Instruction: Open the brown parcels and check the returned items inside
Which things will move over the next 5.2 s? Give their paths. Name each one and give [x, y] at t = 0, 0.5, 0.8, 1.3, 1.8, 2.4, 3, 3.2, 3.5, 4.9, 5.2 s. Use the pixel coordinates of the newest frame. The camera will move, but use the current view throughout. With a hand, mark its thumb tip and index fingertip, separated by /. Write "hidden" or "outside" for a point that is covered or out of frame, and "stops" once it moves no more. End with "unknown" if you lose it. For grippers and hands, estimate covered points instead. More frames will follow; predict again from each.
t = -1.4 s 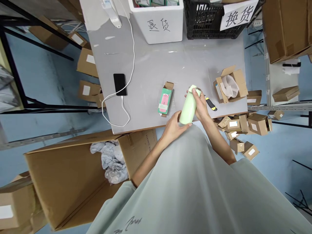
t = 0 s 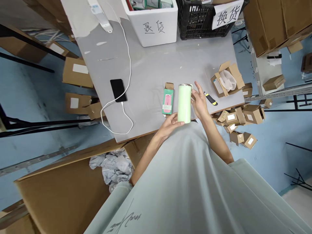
light green bottle: [184, 103] [195, 101] [202, 97] [201, 98] [199, 94] [210, 84] [209, 82] [210, 84] [211, 86] [201, 93] hidden
green and pink product box: [168, 100] [168, 100] [168, 100] [168, 100] [168, 100] [169, 101] [171, 99] [172, 99] [177, 103] [189, 99] [188, 98]
left hand: [186, 122]/[184, 114] [192, 115]/[194, 111] [205, 112]/[198, 103] [195, 110]/[195, 99] [173, 110]/[156, 107] [166, 114]/[160, 104] [172, 110]/[162, 100] [174, 109]/[164, 99] [172, 112]/[169, 100] [183, 114]/[180, 102] [183, 112]/[180, 99]
right hand: [193, 87]/[191, 82] [197, 86]/[194, 83] [205, 80]/[200, 78] [207, 83]/[203, 88] [206, 88]/[204, 85] [224, 82]/[221, 75] [222, 80]/[219, 73] [223, 82]/[220, 74] [218, 86]/[214, 76] [204, 95]/[202, 87] [208, 85]/[207, 79]

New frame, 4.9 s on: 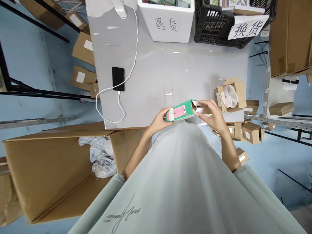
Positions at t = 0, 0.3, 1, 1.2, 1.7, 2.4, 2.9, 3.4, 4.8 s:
green and pink product box: [181, 111] [182, 108] [181, 108] [181, 107] [180, 111] [186, 115] [184, 116] [187, 113] [199, 100]
left hand: [173, 123]/[174, 108] [174, 121]/[174, 106] [170, 119]/[171, 103] [169, 119]/[171, 103] [167, 120]/[170, 106] [174, 124]/[178, 110] [177, 127]/[178, 113] [181, 129]/[178, 111] [196, 118]/[193, 108]
right hand: [194, 114]/[195, 104] [202, 104]/[203, 96] [198, 106]/[198, 102] [198, 107]/[195, 99] [195, 105]/[194, 100] [203, 103]/[197, 103] [204, 108]/[194, 98] [196, 110]/[191, 98] [209, 95]/[201, 86]

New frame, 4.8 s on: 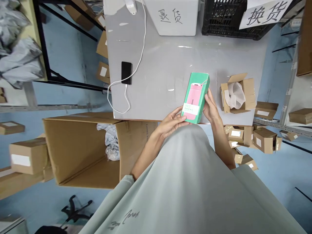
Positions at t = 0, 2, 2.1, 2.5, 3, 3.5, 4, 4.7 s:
green and pink product box: [195, 98] outside outside stops
open cardboard box with white wrapping: [237, 94] [237, 94] [237, 94] [237, 94] [237, 94] [237, 94] [260, 120] [287, 151]
left hand: [187, 117]/[189, 106] outside outside [151, 48]/[152, 54] [178, 105]/[177, 107] [217, 92]/[213, 87] unknown
right hand: [204, 93]/[199, 83] outside outside [163, 24]/[169, 33] [190, 109]/[191, 110] [236, 114]/[234, 117] unknown

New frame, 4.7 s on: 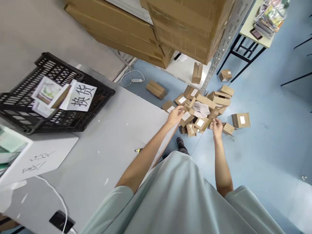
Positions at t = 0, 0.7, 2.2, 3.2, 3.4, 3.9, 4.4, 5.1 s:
open cardboard box with white wrapping: [201, 110] [183, 115] hidden hidden hidden hidden hidden hidden
left hand: [183, 112]/[184, 109] [143, 150]/[144, 152] outside outside outside outside outside outside
right hand: [213, 119]/[212, 118] [167, 127]/[170, 126] outside outside outside outside outside outside

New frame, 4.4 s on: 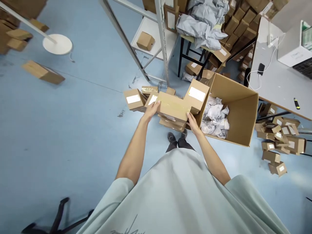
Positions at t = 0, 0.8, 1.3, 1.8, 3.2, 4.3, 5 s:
taped brown parcel with white label: [172, 107] [175, 114] [172, 116] [185, 137] [301, 131] [276, 93] [276, 89]
taped brown parcel with white label: [172, 121] hidden hidden [190, 115] hidden [279, 93] [284, 86]
left hand: [161, 100]/[161, 102] [157, 123]/[157, 115] unknown
right hand: [187, 112]/[185, 111] [187, 126]/[188, 123] [191, 114]/[182, 117] [212, 135]/[199, 139] outside [283, 98]/[280, 98] [292, 89]/[288, 91]

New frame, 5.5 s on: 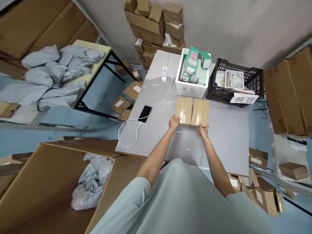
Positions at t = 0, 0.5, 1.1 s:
taped brown parcel with white label: [186, 126] [192, 113] [192, 113]
right hand: [199, 122]/[205, 122] [167, 167]/[170, 164] outside

